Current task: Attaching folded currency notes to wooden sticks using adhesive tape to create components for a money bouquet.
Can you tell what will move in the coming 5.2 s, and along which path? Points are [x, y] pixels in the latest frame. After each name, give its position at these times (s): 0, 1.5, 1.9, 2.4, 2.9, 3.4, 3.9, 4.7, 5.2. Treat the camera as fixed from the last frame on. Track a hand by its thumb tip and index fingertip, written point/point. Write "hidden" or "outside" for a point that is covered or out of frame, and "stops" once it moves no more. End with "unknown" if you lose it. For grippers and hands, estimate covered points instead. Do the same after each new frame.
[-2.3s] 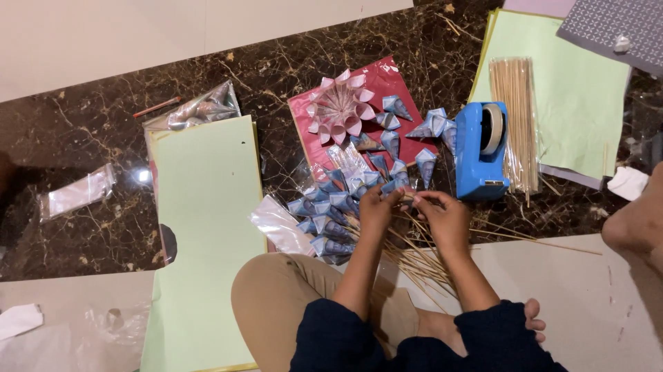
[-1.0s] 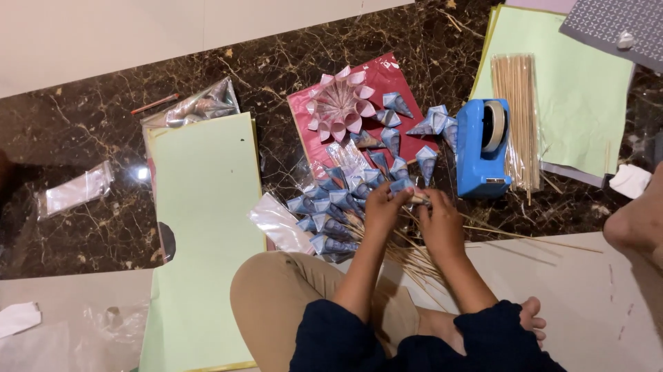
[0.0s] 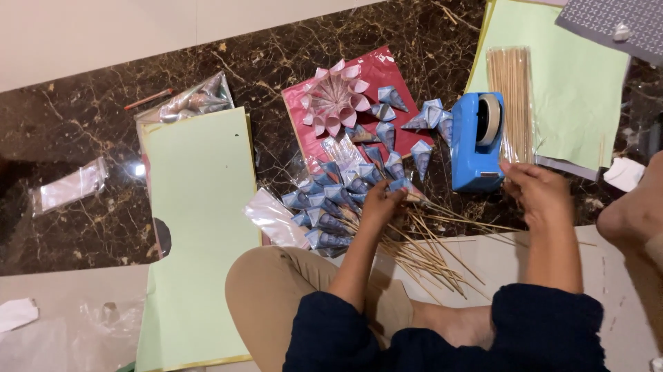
folded blue banknote cone on a stick: [408, 191] [412, 189] [410, 189] [406, 187] [375, 186] [373, 185] hidden hidden hidden
folded blue banknote cone: [422, 157] [422, 157] [422, 157] [422, 157] [422, 157] [422, 157] [420, 156] [396, 177] [391, 167]
wooden stick: [513, 230] [513, 230] [513, 230] [513, 230] [513, 230] [512, 232] hidden hidden [461, 214]
left hand: [402, 191]/[401, 186] [406, 192]/[406, 188] [406, 192]/[406, 189] [401, 185]/[400, 184] [384, 191]/[380, 188] [391, 201]/[382, 190] [388, 188]/[376, 186] [405, 181]/[393, 175] [391, 171]/[386, 165]
right hand: [505, 170]/[507, 167] [418, 194]/[423, 187] [416, 195]/[430, 191] [407, 200]/[410, 178] [456, 211]/[450, 207] [472, 217]/[471, 216] [417, 176]/[429, 157] [415, 198]/[413, 183] [431, 178]/[424, 186]

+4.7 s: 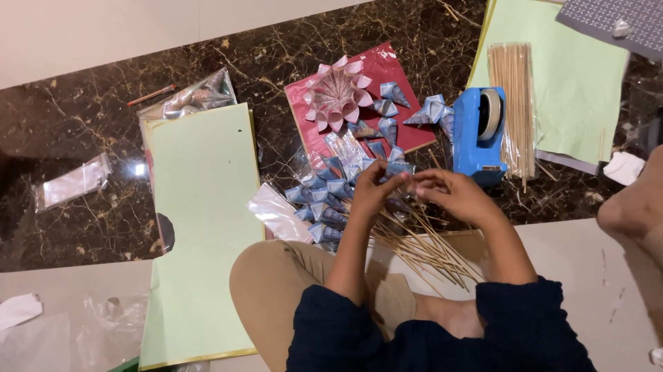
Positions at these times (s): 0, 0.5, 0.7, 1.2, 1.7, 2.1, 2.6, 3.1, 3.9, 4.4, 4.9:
folded blue banknote cone: [400, 173] [395, 162] [396, 164] [397, 166] [398, 166] [399, 167] [399, 167] [399, 166] [390, 163] stops
left hand: [409, 176]/[396, 171] [394, 167]/[389, 160] [395, 169]/[391, 163] [399, 172]/[396, 164] [395, 173]/[394, 168] [395, 175]/[394, 169] [396, 176]/[395, 168] [398, 174]/[393, 165] [391, 170]/[387, 171] [393, 171]/[381, 181] [394, 171]/[387, 179]
right hand: [419, 193]/[416, 179] [435, 174]/[428, 182] [430, 174]/[429, 180] [427, 176]/[430, 183] [427, 185]/[425, 191] [426, 190]/[427, 189] [423, 190]/[423, 185] [425, 188]/[425, 184] [492, 157]/[501, 154] [494, 159]/[495, 160] [497, 179]/[497, 181]

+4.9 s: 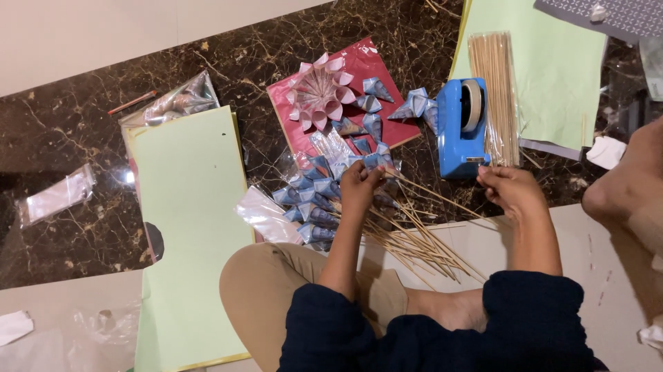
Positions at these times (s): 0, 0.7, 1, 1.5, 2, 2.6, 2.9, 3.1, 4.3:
wooden stick: [450, 202] [452, 203] [451, 201] [443, 195] [456, 200] [457, 201] [460, 197] [461, 194] [466, 194]
left hand: [380, 169]/[373, 176] [380, 170]/[375, 169] [379, 170]/[375, 167] [373, 168]/[370, 170] [378, 170]/[374, 170] [377, 172]/[373, 171] [377, 170]/[373, 172] [376, 169]/[372, 174] [386, 170]/[382, 167]
right hand: [482, 171]/[482, 173] [474, 168]/[483, 167] [481, 168]/[486, 171] [418, 184]/[421, 179] [402, 181]/[406, 175] [401, 183]/[404, 176] [400, 183]/[403, 176] [398, 185]/[402, 177] [403, 182]/[405, 166]

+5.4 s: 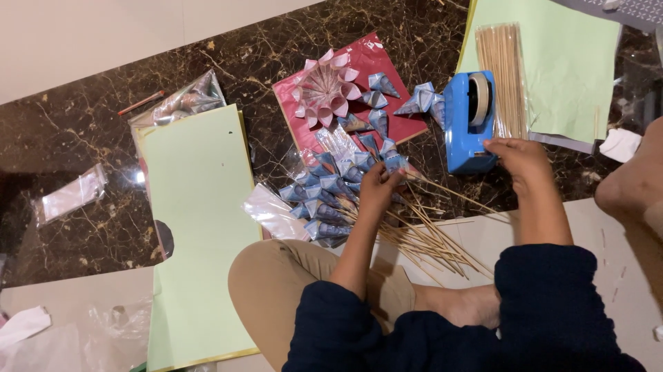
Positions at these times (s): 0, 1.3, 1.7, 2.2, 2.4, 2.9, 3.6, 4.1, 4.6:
folded blue banknote cone: [400, 165] [407, 167] [408, 170] [408, 170] [409, 169] [399, 167] [360, 163] [367, 158] [367, 158]
folded blue banknote cone: [378, 121] [378, 121] [378, 121] [378, 121] [378, 121] [378, 121] [378, 121] [378, 121] [387, 100]
wooden stick: [468, 200] [478, 205] [480, 206] [481, 204] [482, 204] [473, 195] [421, 215] hidden hidden
left hand: [401, 173]/[399, 167] [403, 173]/[404, 171] [403, 172]/[404, 170] [406, 172]/[407, 170] [404, 172]/[405, 170] [394, 166]/[394, 168] [361, 169]/[333, 160] [363, 167]/[338, 160] [375, 157]/[362, 145]
right hand: [488, 145]/[491, 145] [486, 178]/[492, 185] [424, 173]/[429, 168] [418, 178]/[423, 173] [419, 177]/[432, 174] [406, 177]/[407, 165] [409, 221]/[409, 219] [400, 149]/[401, 133] [384, 117]/[394, 94]

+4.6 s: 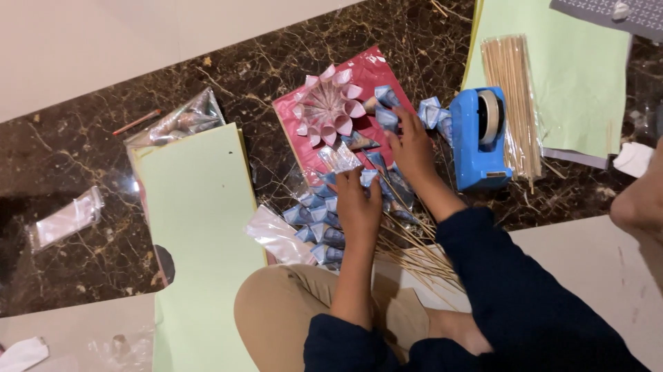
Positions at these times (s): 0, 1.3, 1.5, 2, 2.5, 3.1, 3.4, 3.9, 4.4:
folded blue banknote cone: [387, 120] [409, 193] [409, 193] [406, 192] [398, 191] [400, 189] [394, 185] [397, 186] [388, 184]
wooden stick: hidden hidden hidden hidden [516, 212] [524, 225] [544, 223] [548, 229] [572, 234]
left hand: [377, 180]/[363, 167] [404, 190]/[402, 195] [404, 191]/[401, 196] [398, 190]/[396, 190] [402, 189]/[387, 182] [402, 189]/[395, 180] [397, 187]/[394, 184] [396, 187]/[394, 182] [391, 185]/[390, 183]
right hand: [385, 135]/[394, 112] [523, 176]/[528, 174] [527, 185]/[528, 187] [511, 211]/[524, 206] [513, 230]/[532, 233] [523, 212]/[522, 207] [540, 213]/[538, 211] [544, 218]/[541, 223] [571, 230]/[555, 226]

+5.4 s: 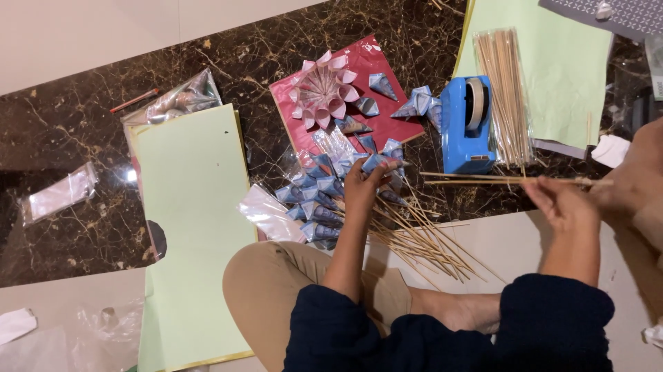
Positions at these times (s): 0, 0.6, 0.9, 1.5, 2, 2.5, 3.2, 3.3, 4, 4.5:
folded blue banknote cone: [381, 163] [385, 163] [387, 161] [388, 163] [391, 166] [396, 168] stops
wooden stick: [515, 178] [500, 164] [477, 165] [476, 169] [485, 182] [489, 192] [492, 200] [492, 200] [484, 200] [479, 199]
left hand: [381, 166]/[379, 159] [382, 162]/[387, 163] [386, 162]/[390, 165] [393, 169]/[393, 168] [396, 171]/[392, 169] [401, 176]/[398, 172] stops
right hand: [543, 180]/[537, 185] [532, 163]/[528, 166] [504, 164]/[500, 165] [502, 167]/[496, 169] [454, 172]/[456, 163] [445, 182]/[442, 182] [437, 188]/[434, 180] stops

